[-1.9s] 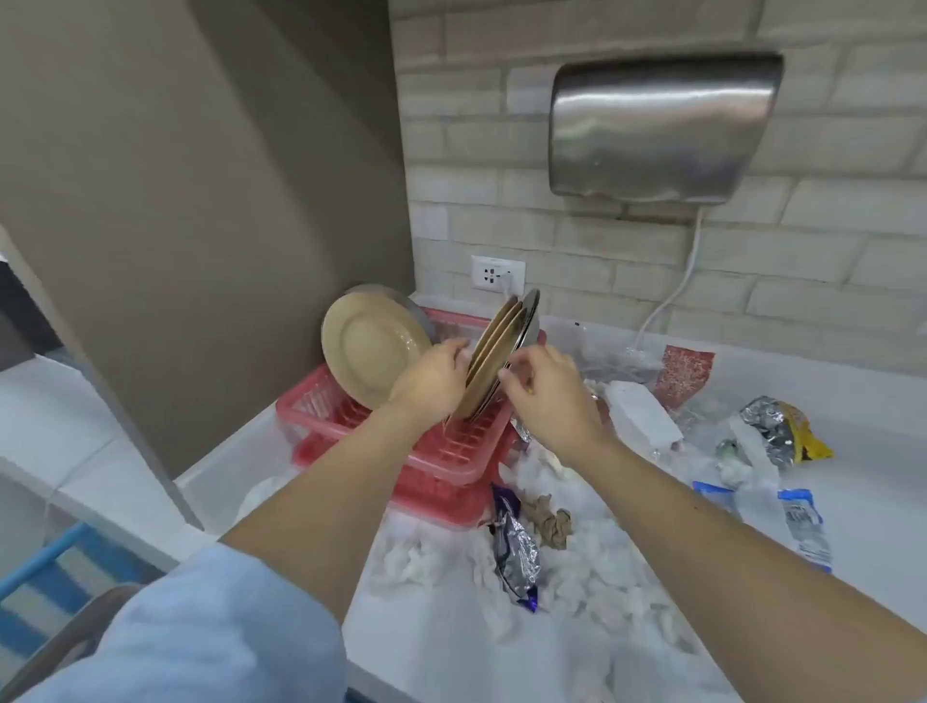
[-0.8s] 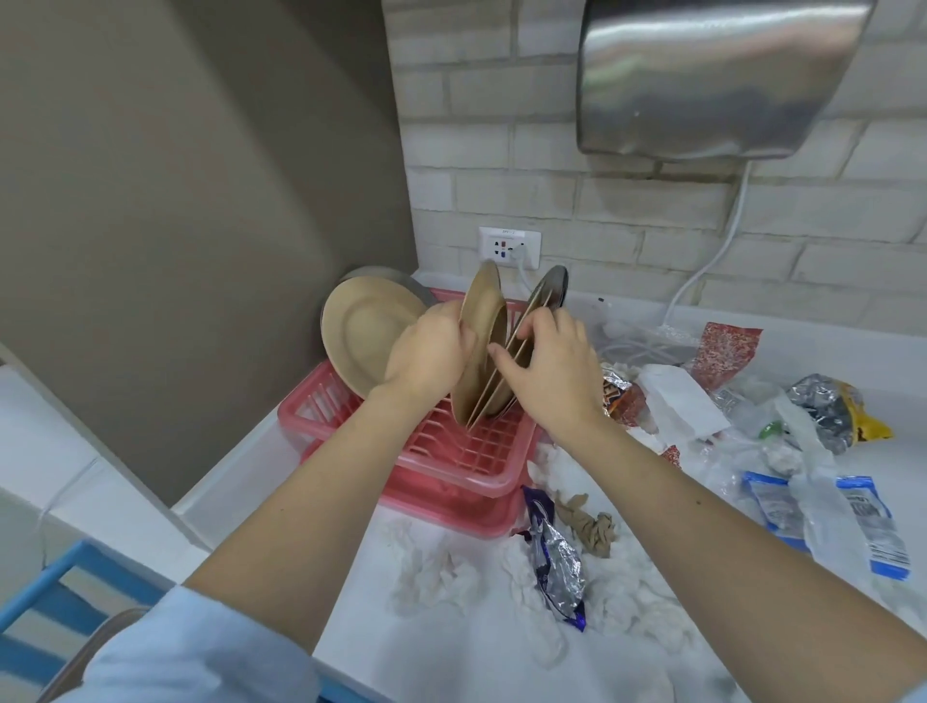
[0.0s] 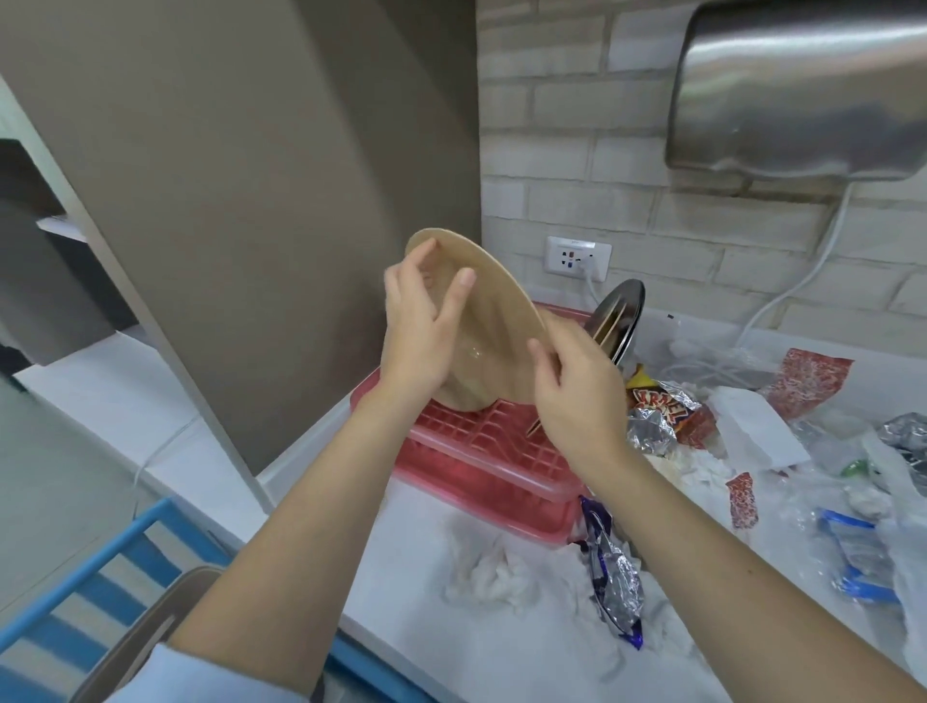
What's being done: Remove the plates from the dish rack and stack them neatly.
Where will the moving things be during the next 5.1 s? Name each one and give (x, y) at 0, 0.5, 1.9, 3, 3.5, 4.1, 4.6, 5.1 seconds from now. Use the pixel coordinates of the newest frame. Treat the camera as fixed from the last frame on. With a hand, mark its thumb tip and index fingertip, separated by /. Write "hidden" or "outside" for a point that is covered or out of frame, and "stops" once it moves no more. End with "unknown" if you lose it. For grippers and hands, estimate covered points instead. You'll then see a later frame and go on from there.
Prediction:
beige plate: (478, 319) (462, 411) (466, 440) stops
beige plate: (597, 333) (597, 333) (597, 333) (551, 349) (500, 320) (472, 385) (446, 414) (480, 420)
left hand: (470, 272)/(434, 239) (418, 377)/(413, 377) (556, 325)/(572, 316) (547, 301)/(554, 324) (468, 251)/(479, 265) (419, 331)/(421, 357) (405, 389)/(410, 398) (419, 359)/(427, 369)
right hand: (540, 341)/(528, 304) (542, 435)/(520, 403) (582, 359)/(594, 341) (558, 375)/(578, 346) (531, 356)/(522, 308) (536, 400)/(519, 372) (501, 434)/(484, 410) (537, 395)/(529, 398)

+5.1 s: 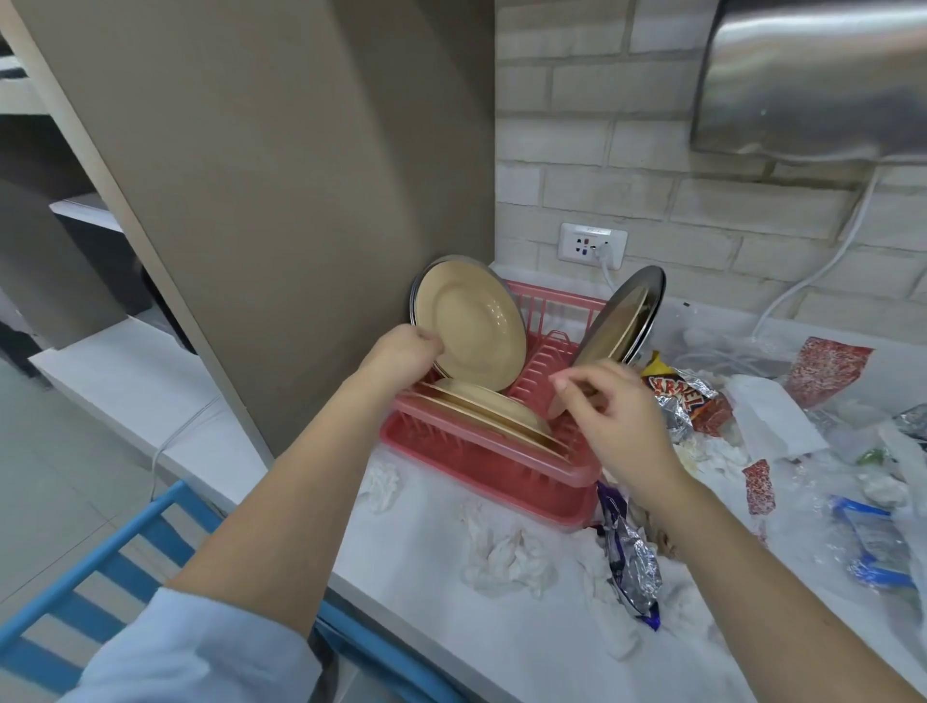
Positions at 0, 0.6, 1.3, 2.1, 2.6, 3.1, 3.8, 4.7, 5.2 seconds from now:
beige plate: (611, 336) (625, 345) (564, 318) (514, 357) (502, 377) (491, 381) (486, 374) (487, 394) (499, 399)
beige plate: (469, 323) (469, 323) (469, 323) (469, 323) (469, 323) (469, 323) (462, 299) (488, 268) (496, 279)
left hand: (438, 344)/(446, 355) (637, 342)/(620, 323) (515, 270)/(509, 255) (459, 294)/(454, 324) (436, 347)/(440, 374) (436, 334)/(433, 340) (434, 319)/(412, 319) (430, 269)/(420, 265) (433, 288)/(425, 279)
right hand: (560, 380)/(550, 383) (654, 349)/(650, 313) (575, 347)/(581, 324) (572, 371)/(554, 340) (545, 401)/(533, 373) (530, 406)/(521, 381) (507, 391)/(512, 374) (511, 386)/(508, 379) (576, 275)/(580, 247)

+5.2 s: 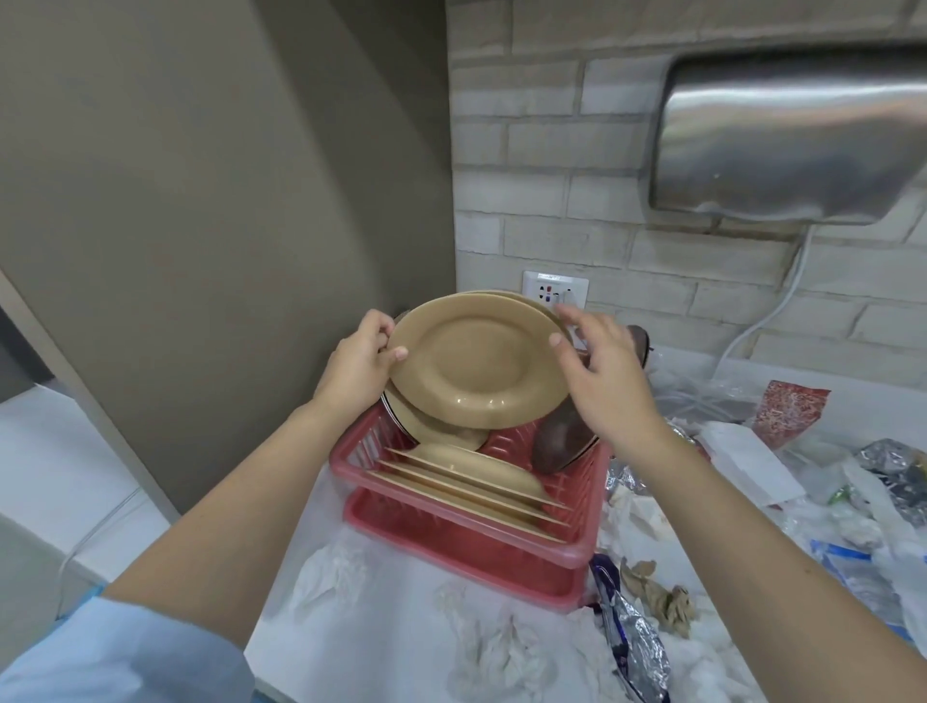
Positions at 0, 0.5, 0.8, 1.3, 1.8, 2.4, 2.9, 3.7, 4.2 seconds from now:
beige plate: (479, 361) (496, 397) (499, 407) (485, 420) (487, 421) (498, 405) (485, 464) stops
beige plate: (488, 296) (518, 348) (512, 364) (502, 375) (500, 368) (500, 349) (508, 367) (502, 377) (510, 423)
steel plate: (574, 413) (574, 413) (574, 413) (574, 413) (574, 413) (574, 413) (604, 390) (582, 362) (583, 379)
left hand: (400, 350)/(391, 342) (418, 379)/(410, 368) (444, 385)/(424, 375) (416, 404)/(438, 388) (408, 405)/(436, 397) (428, 341)/(461, 326) (470, 350)/(468, 345) (462, 354)/(463, 354) (462, 391)/(459, 380)
right hand: (554, 338)/(554, 308) (550, 380)/(548, 377) (540, 400)/(554, 402) (552, 380)/(543, 355) (569, 376)/(565, 375) (556, 370)/(554, 373) (621, 341)/(658, 317) (598, 324)/(583, 287) (609, 350)/(596, 311)

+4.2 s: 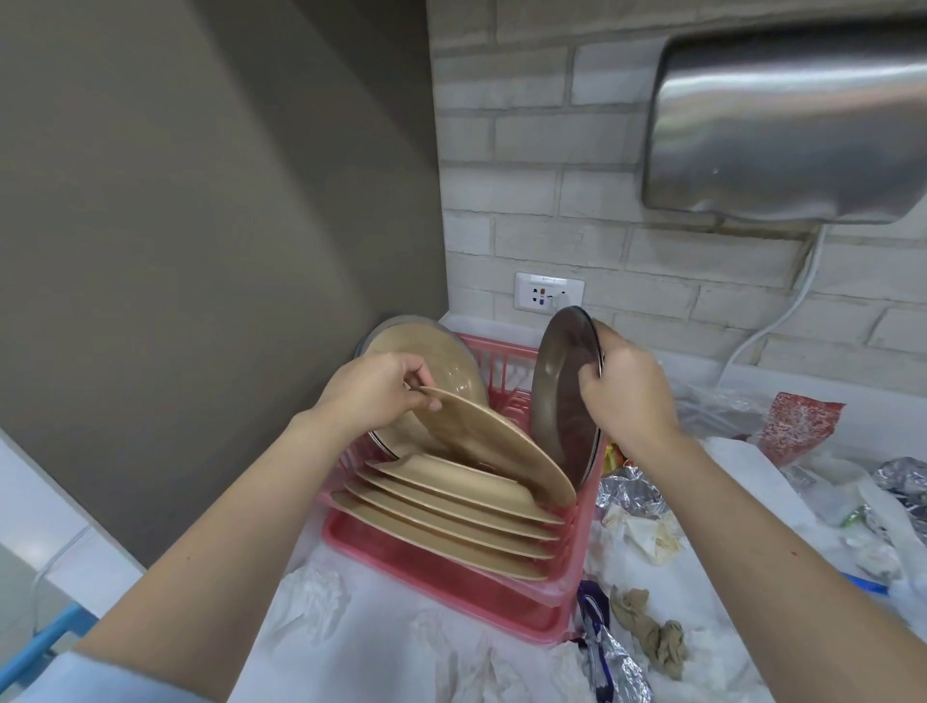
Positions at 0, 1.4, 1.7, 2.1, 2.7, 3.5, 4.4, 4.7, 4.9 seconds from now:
beige plate: (490, 442) (468, 475) stops
beige plate: (430, 371) (426, 388) (428, 381) (437, 374) (431, 371) (442, 376) (457, 371) (475, 403) (466, 419)
stack of steel plates: (414, 322) (401, 322) (408, 304) (431, 298) (410, 312) (419, 318) (432, 335) (437, 345) (439, 354)
steel plate: (566, 396) (577, 411) (578, 411) (566, 428) (572, 394) stops
left hand: (440, 406)/(435, 395) (376, 398)/(353, 380) (368, 377)/(357, 357) (386, 366)/(378, 347) (394, 370)/(373, 351) (398, 351)/(390, 354) (381, 353)/(369, 355) stops
right hand: (597, 363)/(584, 320) (617, 370)/(627, 343) (613, 370)/(629, 321) (561, 336)/(559, 317) (470, 330)/(446, 300) (471, 325)/(462, 308) (500, 344)/(511, 325) (534, 386)/(535, 377) (513, 410)/(521, 403)

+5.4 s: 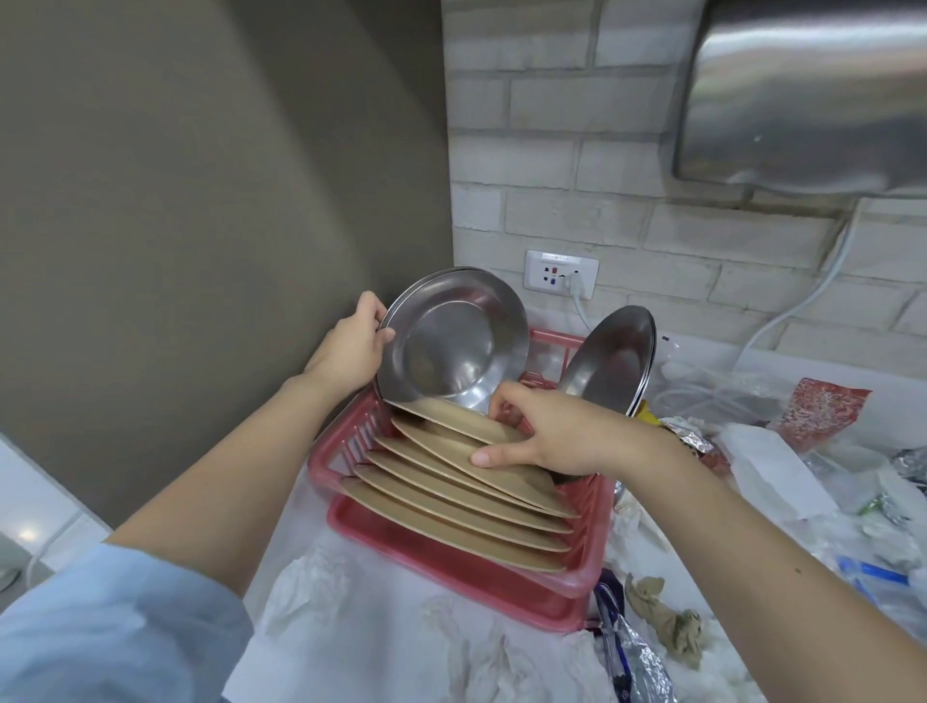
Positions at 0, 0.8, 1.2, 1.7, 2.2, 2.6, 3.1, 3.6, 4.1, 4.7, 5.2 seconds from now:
beige plate: (475, 462) (475, 462) (475, 462) (468, 441) (465, 452) (483, 462) stops
beige plate: (471, 428) (468, 431) (461, 432) (454, 420) (455, 429) (494, 444) stops
stack of steel plates: (452, 344) (464, 336) (463, 343) (467, 353) (452, 362) (443, 369) (472, 351) (462, 337) (443, 348) stops
steel plate: (608, 373) (608, 373) (608, 373) (608, 373) (608, 373) (608, 373) (591, 387) (569, 358) (559, 346) (556, 331) (543, 342)
left hand: (387, 330)/(379, 326) (405, 315)/(398, 311) (398, 318)/(390, 316) (399, 329)/(391, 327) (397, 332)/(389, 328) (398, 333)/(391, 329) (395, 330)/(386, 330) (389, 328)/(380, 324) (359, 345)/(358, 321) (353, 356)/(362, 324) (378, 341)/(368, 316)
right hand: (472, 460)/(491, 422) (472, 459)/(467, 407) (491, 497)/(496, 458) (502, 470)/(488, 451) (503, 481)/(487, 463) (557, 390)/(579, 397) (631, 352)/(638, 342) (602, 328)/(592, 290) (602, 317)/(593, 286) (602, 303)/(597, 274) (589, 309)/(575, 283)

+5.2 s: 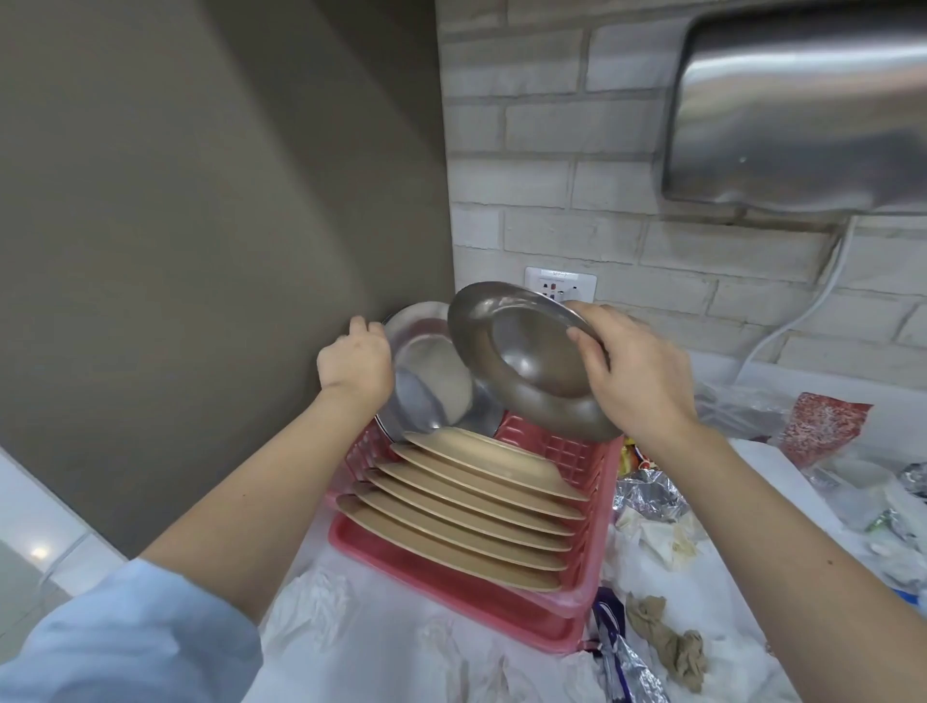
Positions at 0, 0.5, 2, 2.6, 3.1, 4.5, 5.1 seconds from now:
steel plate: (536, 361) (510, 402) (499, 408) (491, 458) stops
steel plate: hidden hidden (559, 309) (555, 313) (541, 349) (534, 345) (513, 372)
steel plate: hidden hidden (570, 215) (565, 213) (536, 250) (558, 270) (563, 297)
left hand: (379, 360)/(368, 335) (454, 361)/(441, 353) (436, 374)/(414, 367) (369, 401)/(414, 406) (491, 287)/(463, 248) (460, 309)/(446, 310) (443, 337)/(427, 335)
right hand: (581, 328)/(567, 302) (537, 369)/(530, 354) (632, 282)/(627, 271) (633, 287)/(625, 284) (602, 301)/(599, 287) (621, 284)/(612, 262) (630, 281)/(619, 260)

